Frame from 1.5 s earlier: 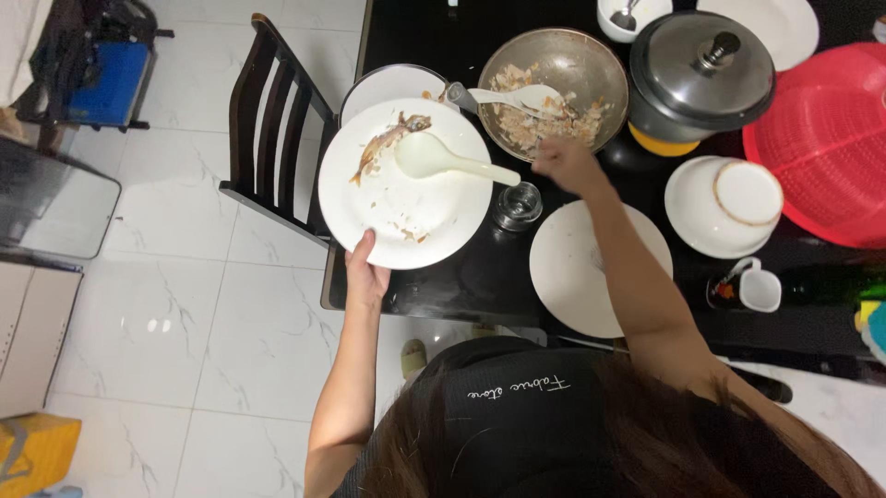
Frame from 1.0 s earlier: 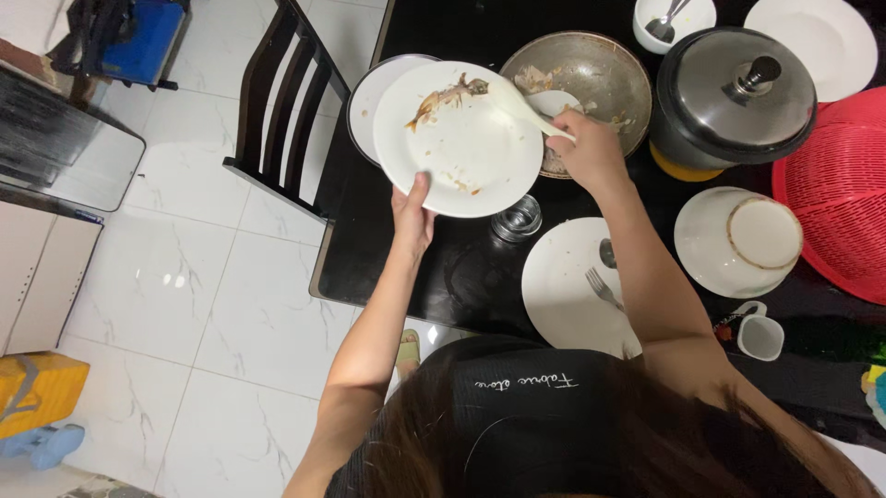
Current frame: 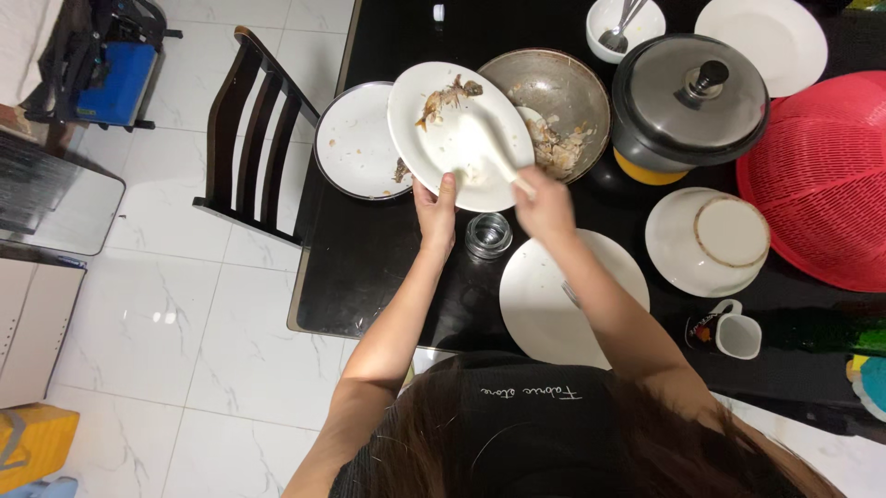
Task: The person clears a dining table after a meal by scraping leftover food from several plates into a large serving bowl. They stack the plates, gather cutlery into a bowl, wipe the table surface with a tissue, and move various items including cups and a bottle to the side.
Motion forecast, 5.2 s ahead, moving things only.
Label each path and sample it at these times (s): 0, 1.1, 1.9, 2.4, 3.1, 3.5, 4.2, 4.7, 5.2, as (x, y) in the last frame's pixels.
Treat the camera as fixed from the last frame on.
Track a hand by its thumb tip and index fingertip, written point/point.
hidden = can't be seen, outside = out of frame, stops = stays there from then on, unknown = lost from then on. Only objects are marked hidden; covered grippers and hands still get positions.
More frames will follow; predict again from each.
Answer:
plain white plate: (461, 137) (464, 158) (462, 162) (456, 167) (464, 177) (463, 175) (443, 162) (438, 162) (422, 178)
white plastic ladle: (494, 151) (508, 128) (463, 159) (512, 154) (488, 124) (518, 123) (542, 165) (466, 205) (541, 169)
left hand: (449, 174)/(438, 166) (453, 199)/(444, 188) (445, 199)/(437, 188) (436, 203)/(429, 195) (439, 213)/(433, 202) (434, 207)/(431, 200) (422, 206)/(413, 191) (420, 204)/(413, 193) (403, 228)/(392, 215)
right hand: (514, 187)/(514, 177) (519, 160)/(519, 156) (488, 199)/(488, 189) (529, 191)/(530, 183) (502, 168)/(505, 155) (533, 162)/(537, 157) (560, 199)/(563, 193) (505, 236)/(501, 227) (563, 198)/(564, 195)

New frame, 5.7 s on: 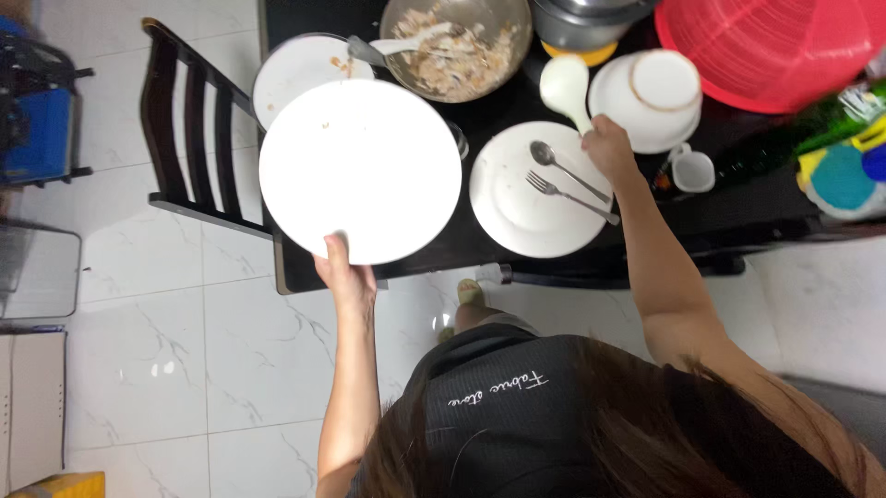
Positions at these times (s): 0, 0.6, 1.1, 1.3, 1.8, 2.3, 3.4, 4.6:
plain white plate: (360, 172) (474, 257) (524, 231) (534, 212) (540, 191) (532, 188) stops
white plastic ladle: (573, 100) (556, 165) (559, 137) (548, 153) (536, 177) (529, 169) (561, 175) (561, 175)
metal fork and spoon: (566, 183) (560, 190) (573, 156) (565, 169) (554, 191) (567, 185) (567, 185) hidden
left hand: (329, 237)/(323, 213) (432, 301)/(429, 279) (498, 256)/(484, 243) (508, 232)/(500, 221) (517, 218)/(506, 231) (476, 223)/(464, 241) (181, 258)/(182, 251) (104, 12)/outside
right hand: (590, 140)/(587, 140) (567, 206)/(579, 197) (584, 166)/(587, 159) (579, 180)/(579, 173) (573, 199)/(575, 189) (524, 205)/(520, 197) (322, 260)/(317, 256) (179, 77)/(180, 65)

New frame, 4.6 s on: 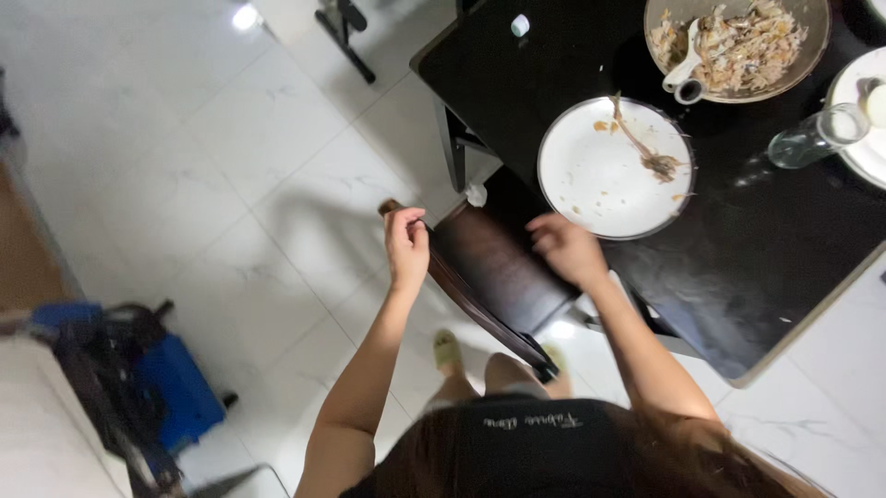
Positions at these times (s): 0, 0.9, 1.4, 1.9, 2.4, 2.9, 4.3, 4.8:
black-rimmed white plate: (616, 167) (616, 167) (616, 167) (616, 167) (616, 167) (616, 167) (610, 163) (573, 149)
crumpled white tissue: (476, 194) (470, 186) (478, 165) (706, 295) (707, 271) stops
dark wooden chair: (487, 281) (487, 281) (487, 281) (487, 281) (498, 274) (483, 285) (607, 217) (607, 217)
left hand: (421, 224)/(420, 211) (426, 139)/(427, 123) (484, 151)/(488, 138) (516, 211)/(520, 200) (475, 255)/(472, 243) (456, 264)/(460, 252) (549, 149)/(550, 139) (518, 122)/(529, 108)
right hand: (546, 239)/(536, 227) (470, 184)/(470, 180) (481, 164)/(482, 159) (700, 307)/(705, 297) (571, 281)/(588, 288) (518, 323)/(529, 318) (643, 229)/(660, 228) (610, 205)/(618, 205)

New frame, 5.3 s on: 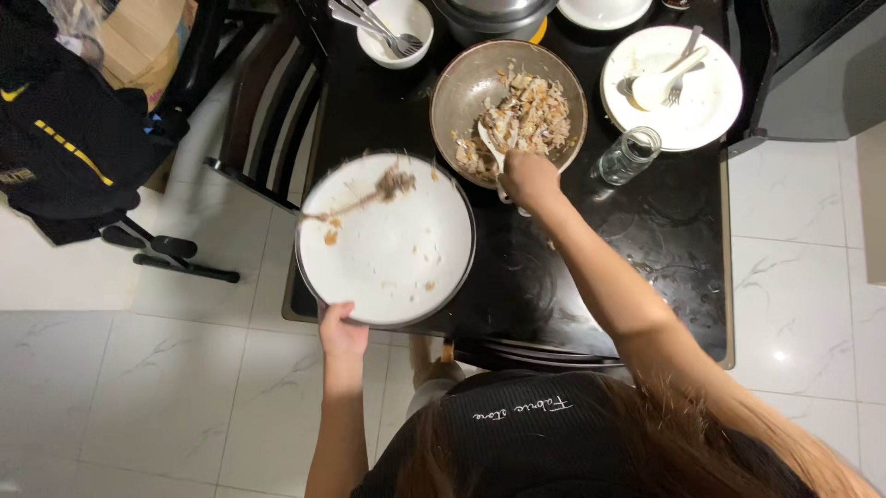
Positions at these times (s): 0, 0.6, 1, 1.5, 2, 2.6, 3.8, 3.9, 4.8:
black-rimmed white plate: (386, 239) (380, 89) (402, 72) (403, 61) (407, 71) (409, 73) (429, 95) (430, 98) (422, 110)
white rice paddle: (493, 149) (500, 130) (450, 127) (483, 111) (481, 112) (469, 135) (410, 107) (427, 99) (508, 98)
left hand: (348, 308)/(335, 272) (353, 150)/(341, 117) (381, 122)/(372, 96) (386, 115)/(375, 90) (388, 123)/(378, 96) (389, 128)/(378, 97) (403, 146)/(394, 111) (403, 148)/(396, 113) (390, 149)/(388, 112)
right hand: (505, 174)/(514, 169) (508, 148)/(511, 147) (472, 171)/(463, 152) (485, 155)/(483, 139) (482, 162)/(481, 142) (462, 179)/(463, 160) (419, 152)/(420, 131) (430, 147)/(431, 125) (492, 139)/(498, 126)

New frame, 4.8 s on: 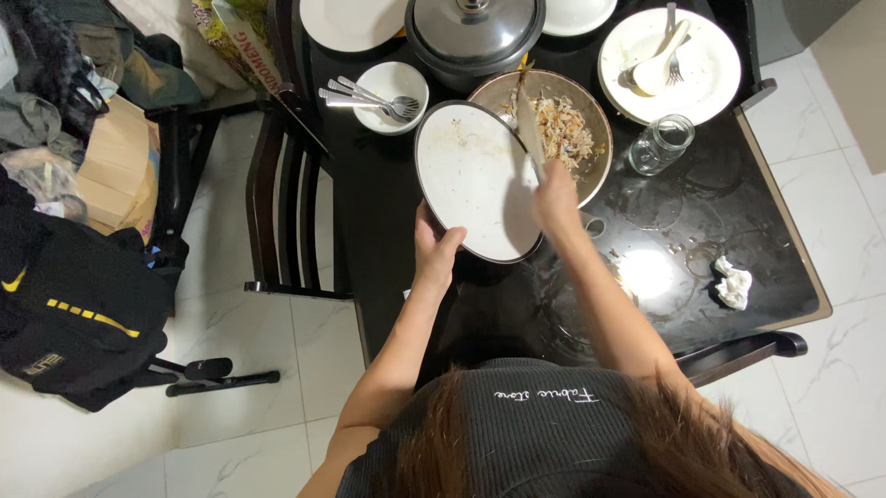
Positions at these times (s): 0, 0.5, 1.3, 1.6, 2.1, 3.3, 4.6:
black-rimmed white plate: (479, 181) (481, 178) (466, 166) (466, 166) (469, 164) (462, 160) (451, 148)
white rice paddle: (530, 133) (539, 142) (520, 171) (500, 166) (494, 169) (512, 146) (523, 171)
left hand: (461, 229)/(440, 192) (460, 223)/(439, 185) (450, 215)/(426, 180) (451, 213)/(427, 178) (457, 215)/(432, 176) (447, 214)/(424, 177) (442, 205)/(414, 170)
right hand: (545, 181)/(546, 167) (552, 192)/(555, 178) (553, 220)/(553, 203) (534, 221)/(529, 201) (526, 231)/(522, 213) (540, 200)/(536, 178) (557, 225)/(554, 207)

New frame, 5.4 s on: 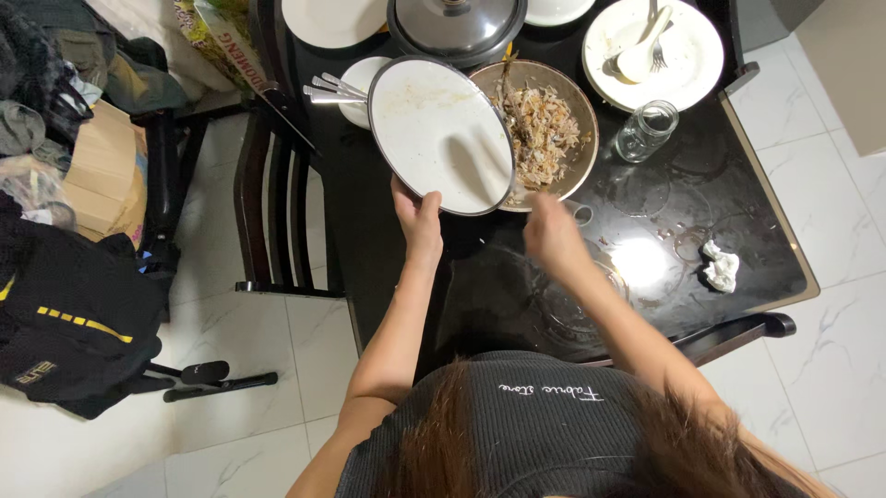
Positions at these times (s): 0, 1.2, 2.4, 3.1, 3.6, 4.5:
black-rimmed white plate: (440, 136) (429, 143) (419, 208) (424, 210) (566, 186) (764, 208)
white rice paddle: (501, 169) (529, 156) (523, 190) stops
crumpled white tissue: (720, 267) (720, 267) (720, 267) (720, 267) (700, 242) hidden
left hand: (437, 196)/(408, 161) (422, 204)/(394, 175) (393, 279)/(385, 245) (398, 283)/(389, 247) (529, 272)/(515, 228) (717, 261)/(696, 228)
right hand: (537, 222)/(529, 198) (558, 215)/(556, 198) (608, 255)/(600, 251) (562, 142)/(558, 124) (696, 238)/(712, 230) (719, 227)/(703, 210)

